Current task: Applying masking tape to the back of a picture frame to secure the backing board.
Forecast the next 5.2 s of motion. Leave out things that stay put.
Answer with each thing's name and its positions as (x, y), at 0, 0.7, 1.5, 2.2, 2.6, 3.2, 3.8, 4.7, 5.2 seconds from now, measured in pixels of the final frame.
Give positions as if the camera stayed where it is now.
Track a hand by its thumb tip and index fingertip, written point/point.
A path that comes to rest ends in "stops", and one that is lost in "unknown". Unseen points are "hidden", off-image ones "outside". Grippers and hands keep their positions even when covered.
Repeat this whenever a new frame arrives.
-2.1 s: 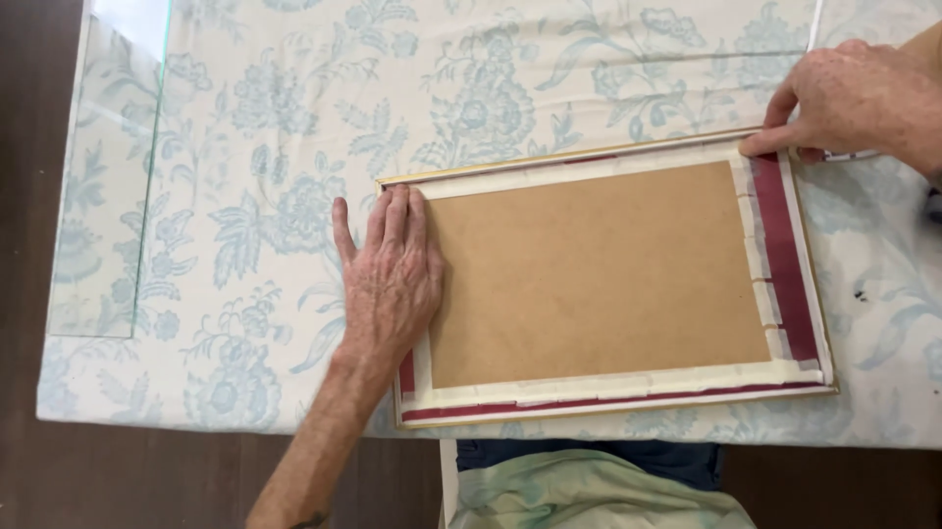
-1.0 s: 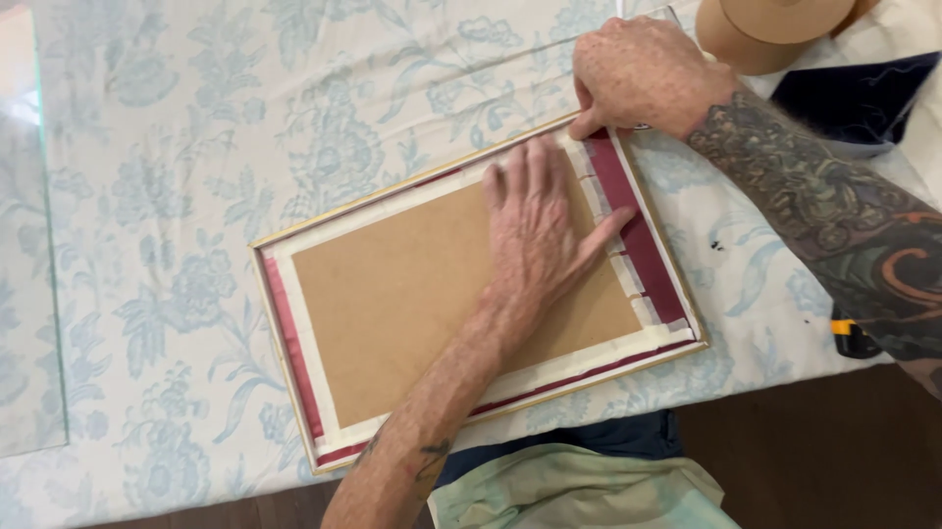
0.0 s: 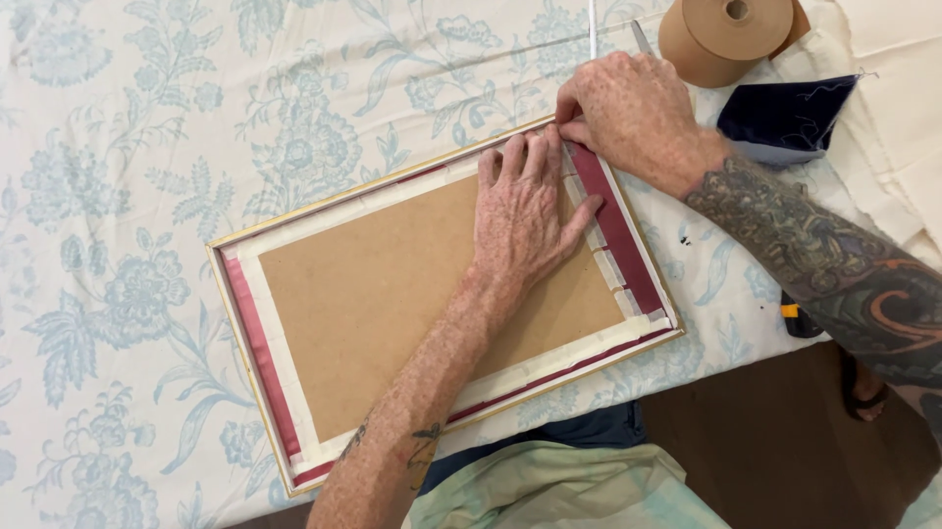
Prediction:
gold picture frame with brown backing board: (439, 294) (439, 294) (439, 294) (439, 294) (439, 294) (439, 294) (466, 289) (400, 297) (433, 262)
left hand: (602, 197)/(551, 124) (615, 199)/(560, 126) (609, 194)/(563, 133) (471, 248)/(424, 182) (340, 295)/(269, 247) (296, 297)/(240, 259) (300, 288)/(269, 265) (227, 370)/(218, 348) (363, 422)/(343, 391)
right hand: (562, 130)/(569, 121) (643, 167)/(644, 162) (674, 239)/(681, 174) (575, 194)/(548, 136) (582, 190)/(552, 138) (584, 182)/(560, 139) (579, 185)/(556, 140) (525, 126)/(497, 98) (328, 191)/(291, 176)

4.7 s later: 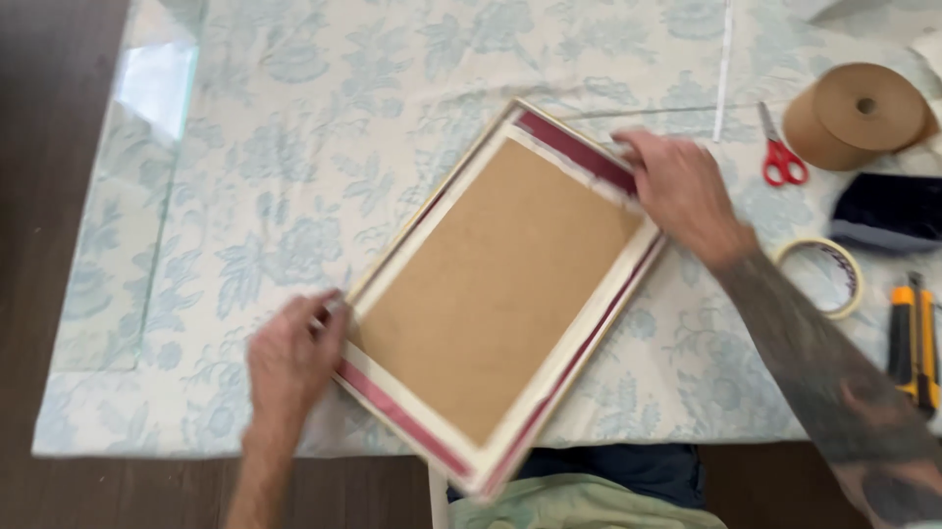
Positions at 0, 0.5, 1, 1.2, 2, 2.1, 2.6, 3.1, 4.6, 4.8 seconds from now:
gold picture frame with brown backing board: (497, 291) (539, 262) stops
cream masking tape roll: (818, 278) (818, 278) (818, 278) (818, 278) (783, 270) (758, 265) (696, 207) (669, 118) hidden hidden
left hand: (349, 316)/(345, 296) (448, 386)/(437, 355) (461, 391)/(452, 359) (452, 397)/(439, 364) (743, 284)/(735, 246) (719, 268)/(721, 250) (587, 191)/(587, 188) (455, 125)/(453, 131) (436, 150)/(437, 145) (433, 150)/(437, 146)
right hand: (636, 170)/(616, 143) (462, 191)/(436, 173) (519, 382)/(473, 370) (633, 356)/(604, 335) (767, 301)/(770, 254) (746, 298)/(746, 250) (662, 193)/(612, 164) (617, 118)/(633, 133) (576, 123)/(594, 132) (574, 123)/(594, 132)

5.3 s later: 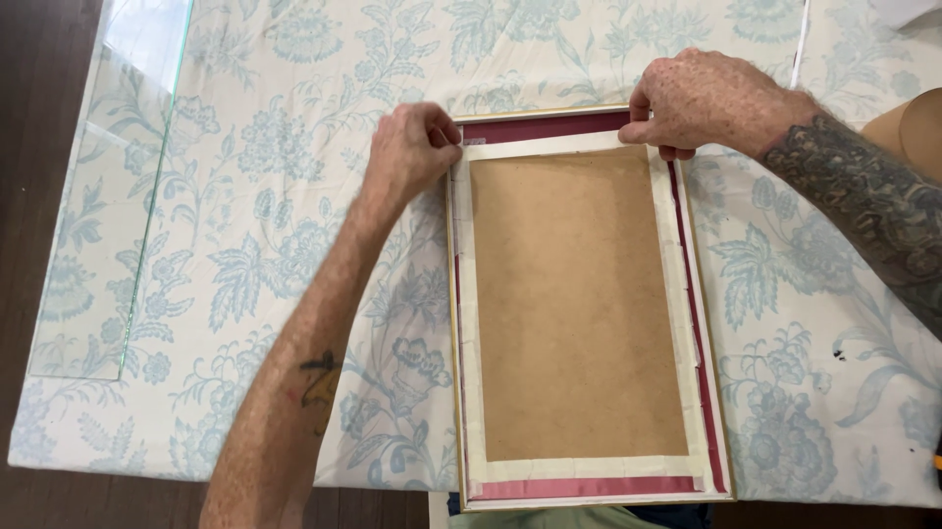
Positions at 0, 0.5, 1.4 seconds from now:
left hand: (452, 150)/(457, 141) (475, 190)/(468, 150) (481, 188)/(471, 147)
right hand: (631, 133)/(651, 144) (629, 137)/(643, 144) (667, 125)/(702, 137)

